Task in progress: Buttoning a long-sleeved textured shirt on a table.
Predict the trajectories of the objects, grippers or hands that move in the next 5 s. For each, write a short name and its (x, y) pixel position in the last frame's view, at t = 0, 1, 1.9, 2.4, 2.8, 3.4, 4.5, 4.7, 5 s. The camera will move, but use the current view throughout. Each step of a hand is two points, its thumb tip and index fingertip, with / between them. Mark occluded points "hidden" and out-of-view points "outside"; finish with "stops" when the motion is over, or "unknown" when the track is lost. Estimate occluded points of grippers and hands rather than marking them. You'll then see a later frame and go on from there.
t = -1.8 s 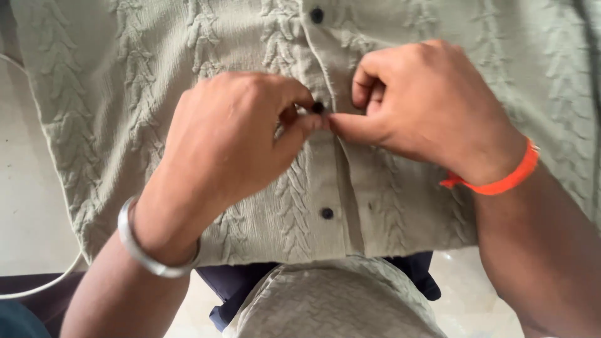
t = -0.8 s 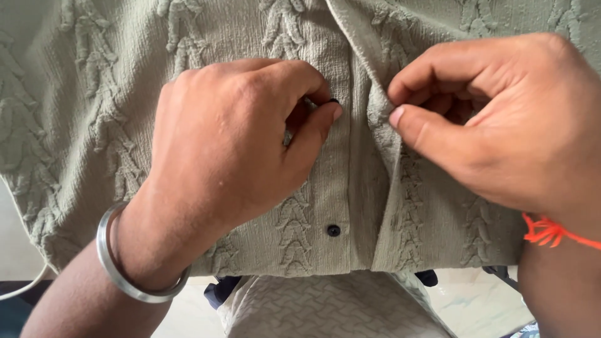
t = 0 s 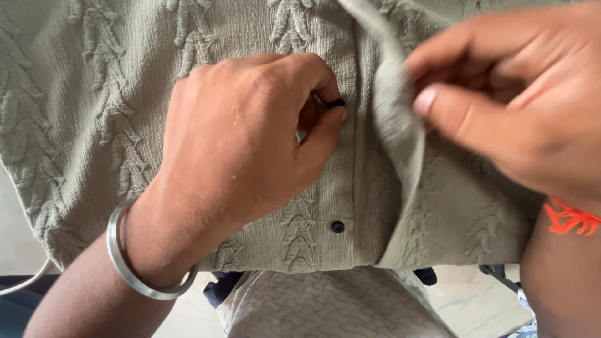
left hand: (336, 107)/(320, 104) (343, 107)/(324, 100) (344, 103)/(329, 110) (344, 95)/(326, 110) (344, 98)/(325, 111) (340, 96)/(327, 108) (341, 105)/(339, 122) (348, 116)/(336, 126) (354, 129)/(338, 121)
right hand: (429, 102)/(405, 85) (375, 112)/(392, 98) (391, 104)/(394, 94) (383, 111)/(383, 103) (380, 107)/(380, 97) (375, 101)/(376, 97) (373, 127)/(368, 103) (374, 129)/(368, 106) (370, 130)/(356, 113)

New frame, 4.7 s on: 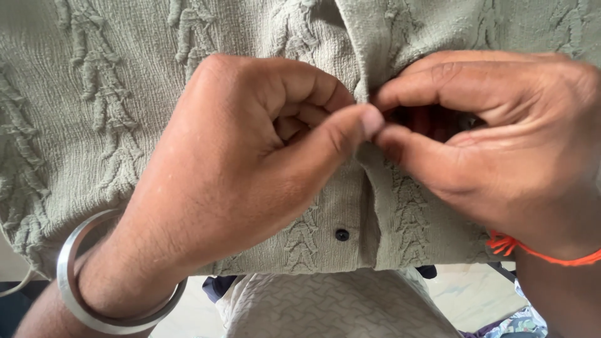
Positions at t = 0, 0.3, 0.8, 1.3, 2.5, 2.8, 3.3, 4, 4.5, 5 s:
pale green textured long-sleeved shirt: (355, 61) (349, 62) (353, 59) (361, 60) (351, 69) (355, 72) (357, 71) (349, 66) (342, 64) (340, 58)
left hand: (359, 117)/(344, 127) (366, 131)/(347, 121) (329, 118)/(335, 108) (351, 107)/(339, 95) (342, 112)/(334, 126) (347, 109)/(336, 140) (348, 106)/(338, 132) (356, 100)/(344, 126) (345, 106)/(344, 131) (349, 108)/(347, 135)
right hand: (384, 130)/(379, 105) (379, 131)/(365, 112) (356, 171)/(391, 129) (405, 113)/(402, 100) (412, 117)/(410, 106) (396, 126)/(395, 114) (387, 127)/(393, 119) (387, 127)/(384, 113) (370, 129)/(375, 107) (361, 135)/(373, 110)

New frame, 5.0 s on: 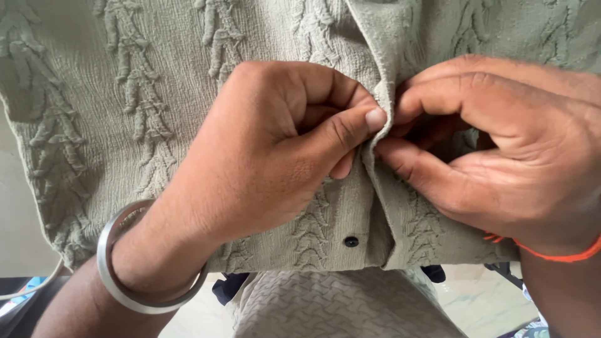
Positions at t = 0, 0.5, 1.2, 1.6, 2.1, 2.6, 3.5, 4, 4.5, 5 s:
pale green textured long-sleeved shirt: (371, 61) (377, 55) (382, 57) (392, 48) (389, 45) (395, 45) (384, 43) (385, 44) (383, 45) (391, 47)
left hand: (379, 111)/(374, 137) (380, 126)/(368, 128) (368, 114)/(359, 134) (384, 118)/(373, 141) (378, 118)/(367, 145) (369, 138)/(371, 126) (378, 132)/(371, 132) (364, 145)/(357, 146) (380, 143)/(368, 148) (371, 109)/(362, 121)
right hand: (387, 137)/(401, 113) (368, 131)/(395, 107) (375, 121)/(406, 110) (386, 141)/(425, 100) (400, 124)/(420, 103) (404, 131)/(425, 110) (398, 160)/(411, 112) (439, 150)/(430, 129) (419, 158)/(415, 127) (424, 125)/(420, 112)

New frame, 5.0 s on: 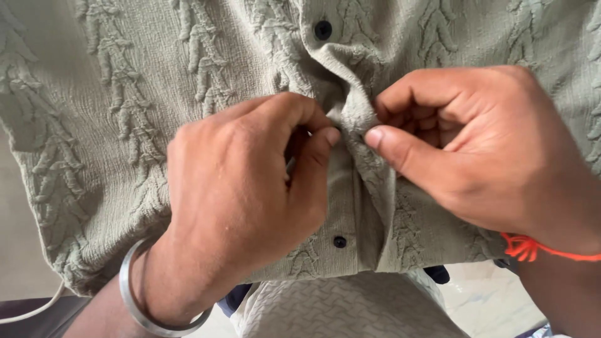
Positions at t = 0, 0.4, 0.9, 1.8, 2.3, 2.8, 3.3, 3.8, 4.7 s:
pale green textured long-sleeved shirt: (336, 70) (334, 70) (338, 70) (339, 73) (334, 75) (335, 74) (329, 74) (321, 70) (324, 71)
left hand: (323, 127)/(318, 138) (336, 139)/(328, 147) (341, 130)/(332, 145) (332, 121)/(333, 136) (339, 137)/(324, 148) (340, 136)/(322, 156) (342, 141)/(330, 133) (326, 134)/(328, 130) (334, 127)/(328, 136)
right hand: (377, 137)/(373, 125) (367, 136)/(372, 117) (380, 138)/(373, 123) (352, 138)/(367, 121) (350, 143)/(359, 124) (361, 137)/(365, 106) (356, 130)/(373, 116) (350, 140)/(369, 126) (369, 149)/(367, 127)

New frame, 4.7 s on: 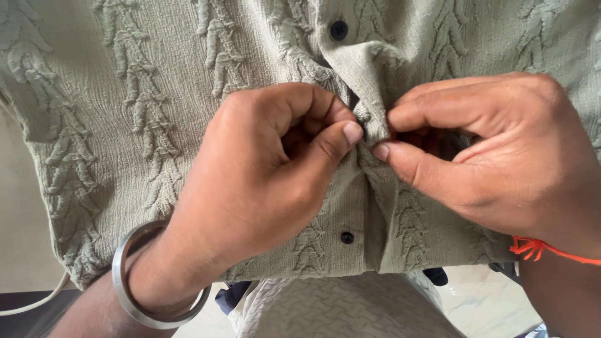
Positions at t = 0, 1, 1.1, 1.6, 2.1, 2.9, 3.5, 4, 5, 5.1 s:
pale green textured long-sleeved shirt: (346, 70) (290, 66) (290, 66) (290, 62) (289, 57) (287, 64) (295, 71) (294, 67) (293, 60) (291, 58)
left hand: (354, 128)/(345, 137) (293, 272)/(293, 226) (305, 246)/(305, 211) (323, 223)/(313, 192) (313, 222)/(314, 190) (319, 205)/(312, 186) (318, 200)/(308, 204) (320, 192)/(313, 197) (319, 185)/(314, 195) (321, 185)/(316, 193)
right hand: (386, 152)/(385, 130) (360, 260)/(393, 222) (354, 239)/(378, 216) (373, 270)/(370, 248) outside/(335, 322) (346, 203)/(353, 182) (351, 192)/(362, 180) (355, 193)/(362, 186) (351, 203)/(351, 183) (359, 203)/(352, 183)

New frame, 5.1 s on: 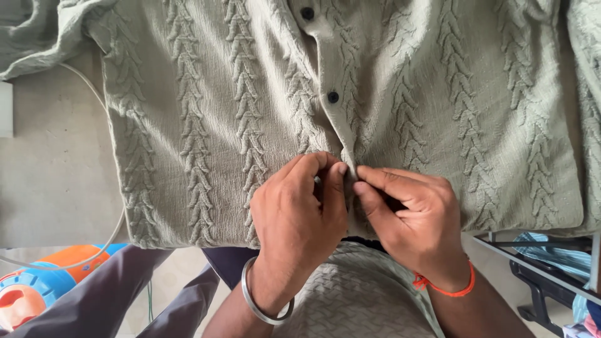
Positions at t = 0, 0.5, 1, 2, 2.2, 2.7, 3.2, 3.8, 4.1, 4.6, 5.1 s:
pale green textured long-sleeved shirt: (329, 77) (332, 69) (332, 61) (334, 55) (336, 59) (335, 57) (330, 62) (330, 66) (342, 60) (349, 56) (350, 45)
left hand: (339, 164)/(334, 170) (339, 171)/(334, 169) (347, 178)/(335, 177) (343, 184)/(335, 179) (344, 189)/(332, 187) (343, 187)/(334, 183) (338, 178)/(331, 178) (338, 184)/(344, 177) (339, 191)/(347, 176) (361, 180)/(378, 158) (344, 174)/(366, 166)
right hand: (363, 183)/(360, 168) (363, 185)/(360, 169) (362, 183)/(366, 170) (364, 185)/(364, 173) (364, 186)/(365, 178) (365, 177)/(369, 167) (342, 202)/(362, 170) (356, 188)/(362, 178) (357, 187)/(368, 176) (359, 186)/(377, 171) (368, 187)/(382, 172)

